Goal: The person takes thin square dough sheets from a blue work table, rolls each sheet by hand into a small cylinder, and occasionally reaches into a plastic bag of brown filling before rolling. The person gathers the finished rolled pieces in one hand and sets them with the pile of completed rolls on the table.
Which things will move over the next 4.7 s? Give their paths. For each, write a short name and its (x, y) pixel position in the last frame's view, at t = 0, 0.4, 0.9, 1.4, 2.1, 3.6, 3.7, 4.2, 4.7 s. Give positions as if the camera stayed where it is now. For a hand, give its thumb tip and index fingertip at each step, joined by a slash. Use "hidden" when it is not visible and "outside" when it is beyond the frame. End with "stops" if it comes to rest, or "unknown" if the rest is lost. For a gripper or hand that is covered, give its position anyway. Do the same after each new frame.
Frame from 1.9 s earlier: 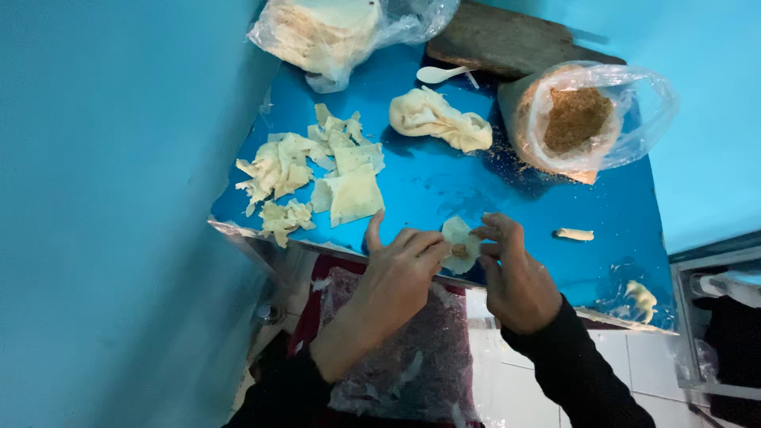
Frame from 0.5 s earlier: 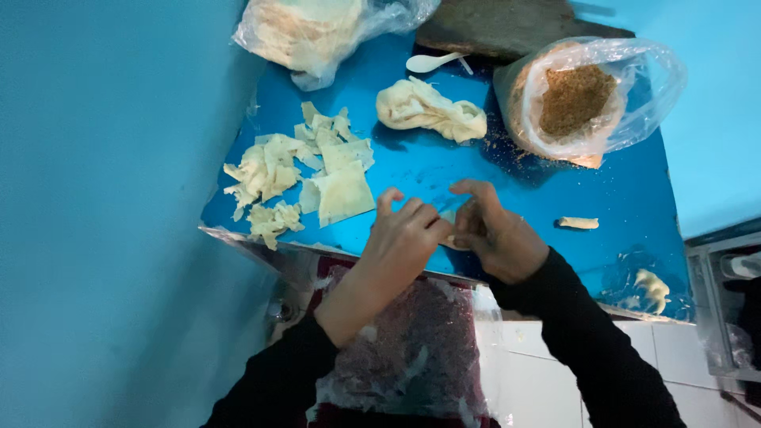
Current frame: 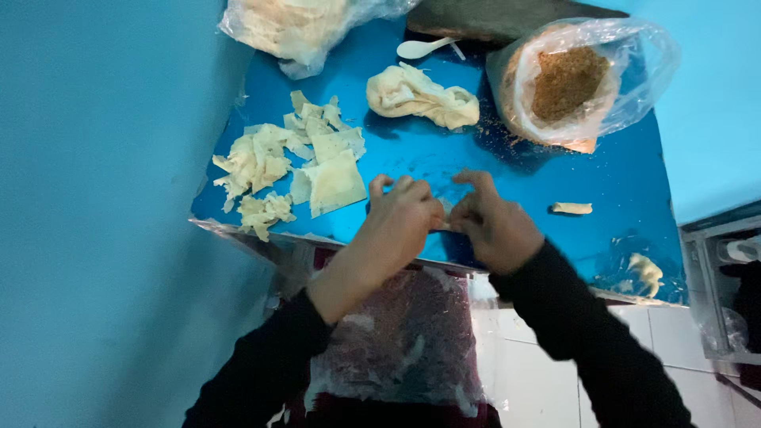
thin dough wrapper: (445, 219) (444, 213) (441, 222) (438, 205) (554, 240) stops
thin dough wrapper: (335, 184) (335, 184) (335, 184) (335, 184) (370, 182) (435, 226) (436, 229) (473, 215) (441, 218)
thin dough wrapper: hidden hidden hidden hidden hidden hidden hidden (392, 203) (334, 171)
left hand: (435, 219)/(437, 221) (435, 229)/(434, 220) (424, 242)/(423, 237) (336, 178)/(332, 165) (356, 175)/(355, 170) (431, 227)/(431, 201) (426, 224)/(428, 201) (375, 193)/(379, 189) (400, 224)/(411, 213)
right hand: (460, 223)/(459, 183) (457, 224)/(454, 192) (474, 247)/(458, 208) (450, 216)/(450, 171) (374, 216)/(400, 160) (457, 215)/(473, 187) (456, 216)/(471, 187) (501, 204)/(508, 179) (464, 228)/(457, 192)

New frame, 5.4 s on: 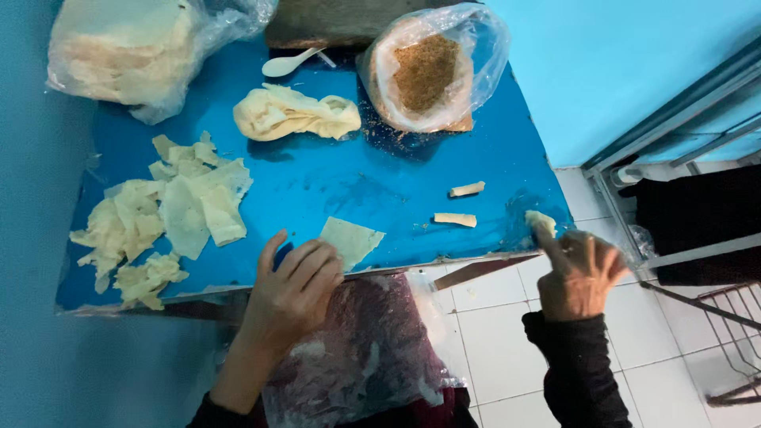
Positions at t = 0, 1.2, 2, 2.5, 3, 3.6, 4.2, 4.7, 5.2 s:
left hand: (340, 275)/(339, 260) (337, 277)/(339, 262) (311, 263)/(293, 260) (315, 258)/(302, 263) (316, 256)/(312, 254) (333, 271)/(343, 255) (340, 273)/(343, 258) (339, 268)/(345, 258) (335, 244)/(337, 240)
right hand: (571, 257)/(537, 234) (452, 146)/(424, 142) (418, 72)/(431, 26) (357, 247)/(346, 237) (383, 242)/(372, 208) (379, 243)/(361, 205) (387, 239)/(375, 211) (381, 244)/(369, 210) (352, 249)/(324, 204)

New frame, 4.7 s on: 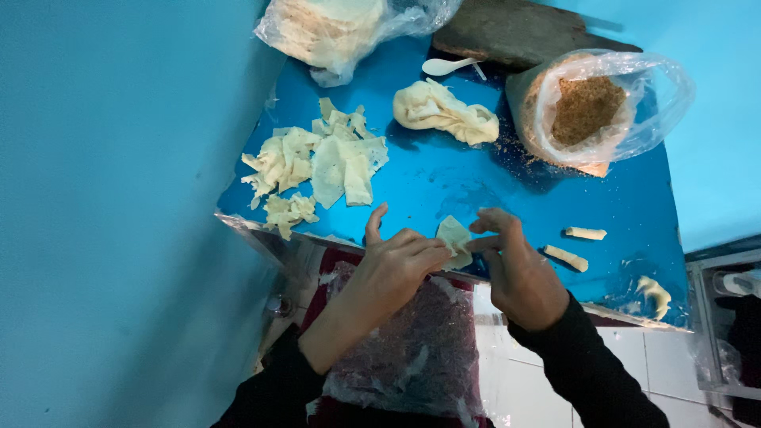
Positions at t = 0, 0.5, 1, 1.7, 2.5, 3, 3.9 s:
thin dough wrapper: (454, 244) (451, 237) (455, 234) (451, 240) (501, 212) (574, 217) (574, 217)
thin dough wrapper: (358, 178) (358, 178) (358, 178) (358, 178) (355, 173) (449, 213) (457, 231)
left hand: (436, 263)/(446, 255) (441, 240)/(445, 237) (439, 237)/(443, 238) (431, 236)/(433, 237) (356, 174)/(351, 169) (426, 213)/(428, 203) (429, 223)/(425, 204)
right hand: (485, 256)/(487, 221) (456, 250)/(448, 202) (462, 244)/(463, 213) (459, 244)/(461, 208) (505, 222)/(501, 196) (470, 216)/(487, 181) (473, 222)/(488, 161)

